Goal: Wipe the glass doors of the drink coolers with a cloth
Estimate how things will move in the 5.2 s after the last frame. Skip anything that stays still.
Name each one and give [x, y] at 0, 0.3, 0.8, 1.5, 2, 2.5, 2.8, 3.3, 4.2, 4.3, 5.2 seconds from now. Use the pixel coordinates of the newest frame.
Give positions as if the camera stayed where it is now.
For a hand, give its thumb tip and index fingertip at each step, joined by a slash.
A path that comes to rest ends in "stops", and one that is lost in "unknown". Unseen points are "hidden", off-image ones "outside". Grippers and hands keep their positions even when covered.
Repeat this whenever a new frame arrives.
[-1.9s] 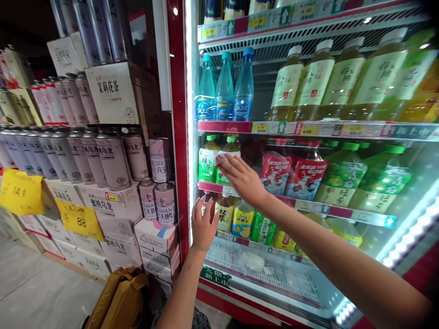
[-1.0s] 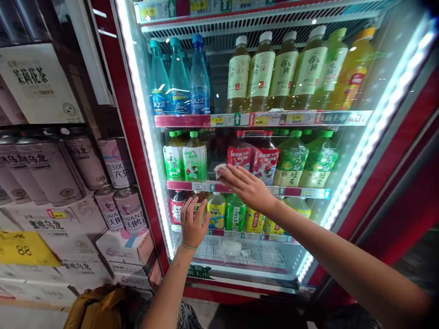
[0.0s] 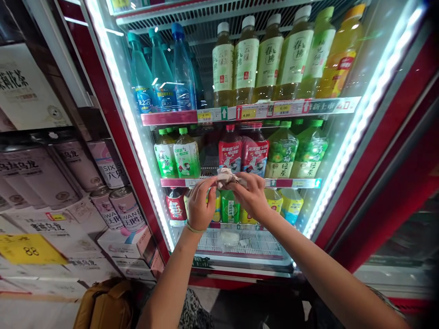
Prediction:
small white cloth: [226, 177] [230, 177] [220, 170] [233, 186] [219, 161] [228, 178] [221, 180] [195, 172] [213, 142] [219, 145] [227, 180]
left hand: [213, 189]/[217, 178] [229, 189]/[233, 175] [219, 169]/[221, 167] [230, 194]/[241, 187] [222, 166]/[222, 160] [229, 182]/[235, 178] [219, 181]/[222, 175] [195, 172]/[197, 166] [215, 146]/[217, 140] [217, 146]/[219, 139] [221, 178]/[227, 173]
right hand: [234, 186]/[227, 185] [243, 192]/[231, 185] [270, 167]/[270, 152] stops

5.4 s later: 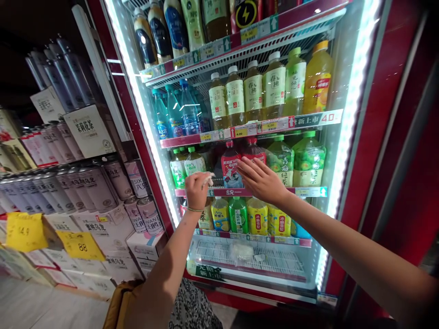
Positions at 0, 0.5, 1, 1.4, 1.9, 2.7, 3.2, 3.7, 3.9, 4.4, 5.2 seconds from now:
small white cloth: [209, 180] [205, 192] [185, 190] [179, 193] [178, 198] [168, 190] [191, 185] [210, 176] [233, 196] [247, 195] [264, 211]
left hand: [211, 182]/[213, 176] [199, 189]/[202, 185] [188, 190]/[190, 185] [180, 195]/[184, 189] [178, 197]/[181, 194] [169, 187]/[171, 184] [193, 185]/[193, 181] [211, 178]/[212, 173] [232, 193]/[236, 190] [248, 195]/[251, 189] [262, 208]/[267, 204]
right hand: [243, 181]/[236, 168] [232, 183]/[227, 168] stops

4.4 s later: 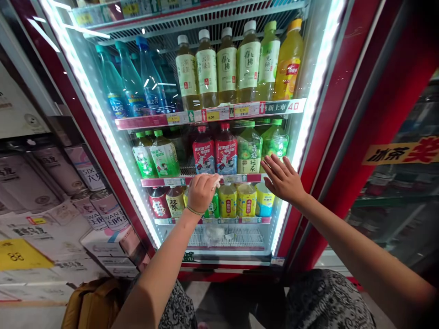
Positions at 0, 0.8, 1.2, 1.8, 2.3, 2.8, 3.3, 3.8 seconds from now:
small white cloth: [217, 183] [232, 198] [232, 203] [227, 200] [239, 206] [231, 197] [238, 194] [245, 194]
left hand: [217, 183]/[221, 178] [231, 195]/[235, 191] [230, 200]/[234, 195] [228, 197]/[222, 195] [239, 204]/[238, 202] [219, 216]/[218, 204] [220, 215]/[215, 197] [219, 217]/[213, 198]
right hand: [263, 178]/[261, 165] [253, 216]/[249, 202] [251, 218]/[247, 204] [248, 216]/[246, 207] [242, 211]/[243, 211] [229, 208]/[228, 197] [239, 199]/[234, 186] [246, 201]/[241, 191]

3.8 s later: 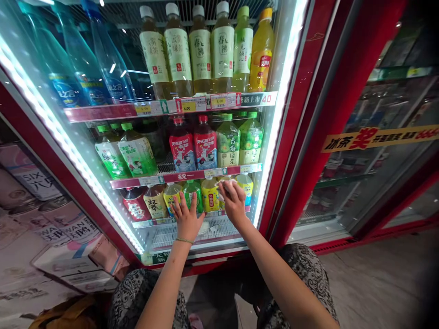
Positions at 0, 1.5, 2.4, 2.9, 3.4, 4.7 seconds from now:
small white cloth: [226, 186] [259, 181] [265, 183] [266, 183] [265, 182] [270, 179]
left hand: [202, 212]/[194, 193] [204, 211]/[194, 195] [214, 208]/[211, 192] [242, 196]/[250, 177] stops
right hand: [227, 193]/[222, 184] [262, 186]/[261, 174] [266, 188]/[263, 174] [269, 188]/[265, 174] stops

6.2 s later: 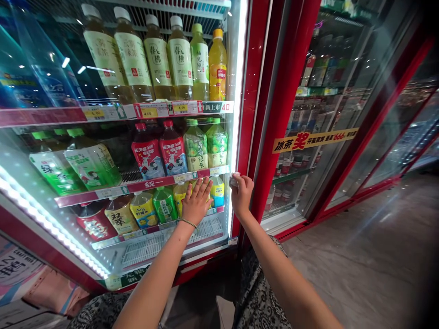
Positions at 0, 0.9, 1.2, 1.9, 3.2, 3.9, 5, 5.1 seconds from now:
small white cloth: [234, 182] [223, 182] [223, 183] [221, 184] [180, 191] [165, 192] [139, 197] [131, 201]
left hand: [212, 199]/[212, 182] [204, 200]/[208, 184] [201, 200]/[204, 183] [179, 203]/[180, 189] [153, 209]/[151, 194] [146, 211]/[143, 196] [134, 215]/[121, 200] [135, 215]/[119, 200]
right hand: [232, 185]/[229, 176] [228, 185]/[224, 178] [227, 186]/[222, 179] [219, 188]/[216, 178] [180, 197]/[172, 190] [166, 200]/[157, 194] [144, 204]/[133, 197] [138, 208]/[125, 203]

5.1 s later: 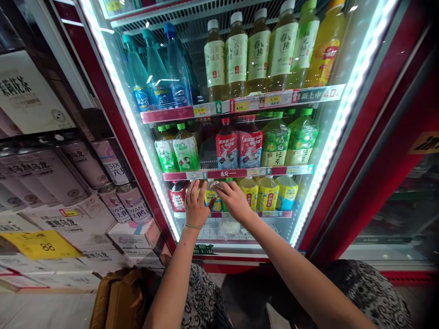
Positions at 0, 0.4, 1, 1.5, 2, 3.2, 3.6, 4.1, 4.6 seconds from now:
small white cloth: [215, 186] [213, 181] [191, 188] [186, 188] [172, 186] hidden hidden [199, 193] [211, 206]
left hand: [215, 198]/[206, 183] [206, 198]/[197, 185] [187, 205]/[181, 193] [181, 211]/[175, 197] [181, 211]/[172, 200] [156, 217]/[156, 209] [163, 216]/[164, 210] [183, 213]/[181, 204] [200, 212]/[202, 203]
right hand: [219, 193]/[210, 186] [215, 191]/[207, 183] [199, 197]/[189, 189] [190, 197]/[180, 189] [176, 195]/[173, 191] [172, 214]/[161, 213] [182, 210]/[171, 208] [202, 204]/[192, 197] [218, 208]/[206, 204]

